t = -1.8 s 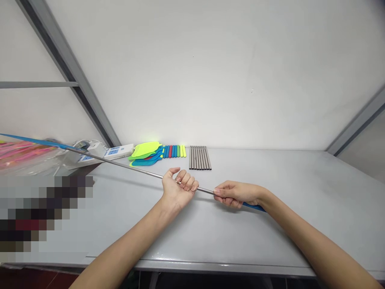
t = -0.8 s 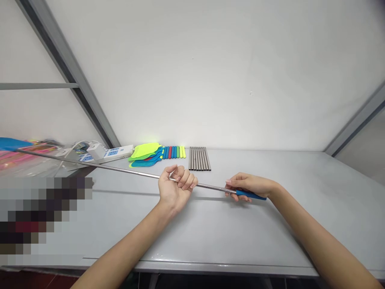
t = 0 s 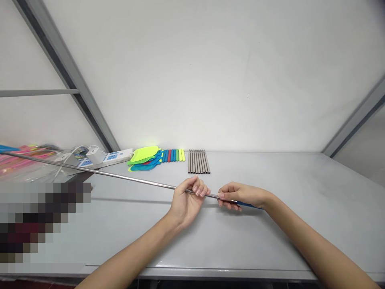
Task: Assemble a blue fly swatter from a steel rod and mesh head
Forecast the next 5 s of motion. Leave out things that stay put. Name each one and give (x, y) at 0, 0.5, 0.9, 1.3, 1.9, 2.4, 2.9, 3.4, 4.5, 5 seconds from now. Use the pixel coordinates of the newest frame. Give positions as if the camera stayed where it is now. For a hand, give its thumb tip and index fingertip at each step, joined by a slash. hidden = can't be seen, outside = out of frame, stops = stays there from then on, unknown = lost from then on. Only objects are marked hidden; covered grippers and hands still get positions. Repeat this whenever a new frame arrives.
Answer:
blue fly swatter with steel rod: (138, 181) (144, 181) (145, 180) (149, 177) (146, 176) (146, 177) (148, 175) (147, 181) (145, 172) (144, 173)
left hand: (196, 176)/(192, 190) (194, 178)/(185, 195) (190, 175)/(182, 193) (189, 174)/(181, 190) (187, 173)/(181, 190) (188, 173)/(181, 189) (186, 174)/(180, 188) (189, 174)/(182, 189) (179, 167)/(172, 180) (179, 168)/(172, 180)
right hand: (220, 196)/(222, 207) (216, 199)/(211, 208) (214, 200)/(205, 206) (211, 200)/(205, 207) (213, 201)/(208, 208) (213, 196)/(207, 206) (214, 200)/(209, 209) (216, 197)/(212, 204) (224, 193)/(223, 204) (226, 192)/(229, 203)

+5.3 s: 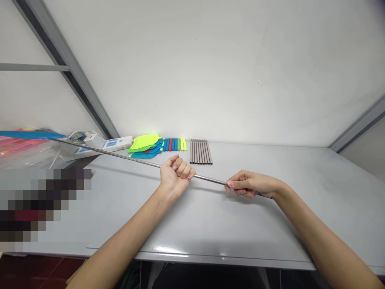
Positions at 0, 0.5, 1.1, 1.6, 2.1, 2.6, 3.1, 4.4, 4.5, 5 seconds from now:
blue fly swatter with steel rod: (146, 163) (144, 162) (143, 162) (144, 163) (143, 164) (142, 164) (142, 165) (144, 165) (147, 164) (163, 163)
left hand: (180, 158)/(173, 171) (181, 156)/(175, 170) (185, 156)/(181, 171) (182, 155)/(178, 169) (182, 156)/(178, 169) (181, 156)/(176, 170) (182, 157)/(177, 169) (180, 157)/(182, 164) (166, 156)/(168, 161) (174, 157)/(182, 161)
right hand: (230, 185)/(232, 196) (233, 184)/(233, 194) (233, 183)/(231, 194) (237, 180)/(238, 190) (239, 176)/(239, 184) (237, 177)/(238, 187) (236, 178)/(236, 188) (236, 179)/(236, 189) (239, 178)/(240, 188) (237, 180)/(236, 188)

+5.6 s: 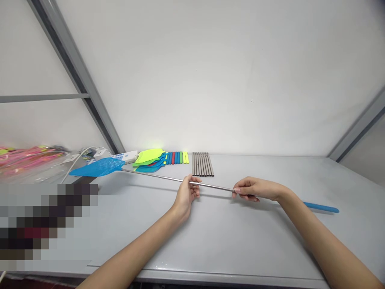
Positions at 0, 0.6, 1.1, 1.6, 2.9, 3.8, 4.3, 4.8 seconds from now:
blue fly swatter with steel rod: (208, 185) (233, 198) (243, 196) (253, 205) (256, 201) (256, 202) stops
left hand: (192, 175)/(200, 181) (215, 188)/(227, 195) (186, 175)/(192, 178) (208, 192)/(222, 193) (208, 182)/(206, 190) (207, 181)/(207, 188) (209, 182)/(207, 188) (206, 180)/(199, 194)
right hand: (237, 192)/(235, 201) (231, 199)/(234, 207) (235, 195)/(233, 205) (233, 201)/(231, 212) (235, 197)/(241, 208) (235, 199)/(240, 209) stops

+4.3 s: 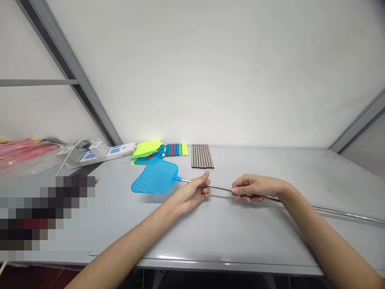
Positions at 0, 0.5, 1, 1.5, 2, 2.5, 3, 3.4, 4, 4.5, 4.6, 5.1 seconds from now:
blue fly swatter with steel rod: (256, 194) (254, 196) (251, 202) (251, 206) (253, 198) (259, 193) (259, 196) (258, 197) (261, 199) (259, 195) stops
left hand: (209, 174)/(207, 180) (205, 172)/(198, 186) (200, 180)/(195, 194) (203, 180)/(197, 195) (201, 174)/(199, 184) (185, 170)/(188, 171) (188, 175)/(190, 175) (187, 174)/(191, 177) (190, 175)/(193, 177) (184, 171)/(185, 171) (184, 171)/(186, 171) (182, 172)/(186, 176)
right hand: (235, 192)/(240, 201) (233, 192)/(238, 203) (224, 198)/(233, 206) (222, 199)/(230, 208) (225, 192)/(226, 204) (228, 186)/(229, 193) (225, 188)/(229, 199) (225, 189)/(229, 199) (226, 189)/(223, 199) (230, 187)/(231, 195) (229, 187)/(232, 195) (226, 187)/(231, 197)

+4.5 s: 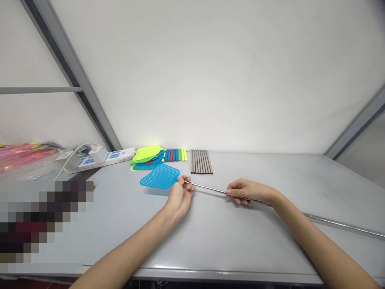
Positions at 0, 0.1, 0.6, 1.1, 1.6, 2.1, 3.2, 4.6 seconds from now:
left hand: (184, 177)/(185, 177) (184, 177)/(185, 177) (182, 178)/(186, 182) (186, 182)/(191, 187) (187, 182)/(193, 187) (187, 183)/(194, 188) (187, 181)/(195, 186) (189, 181)/(202, 185)

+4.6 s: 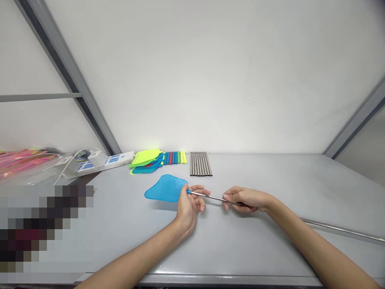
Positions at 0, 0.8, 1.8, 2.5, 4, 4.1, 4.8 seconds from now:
left hand: (189, 184)/(202, 188) (185, 183)/(192, 183) (189, 182)/(197, 180) (193, 182)/(202, 181) (189, 182)/(198, 187) (189, 183)/(197, 187) (191, 188)/(190, 194)
right hand: (226, 198)/(228, 211) (230, 203)/(232, 205) (227, 196)/(234, 206) (228, 198)/(233, 206) (223, 205)/(224, 212) (222, 204)/(224, 209) (218, 201)/(224, 209)

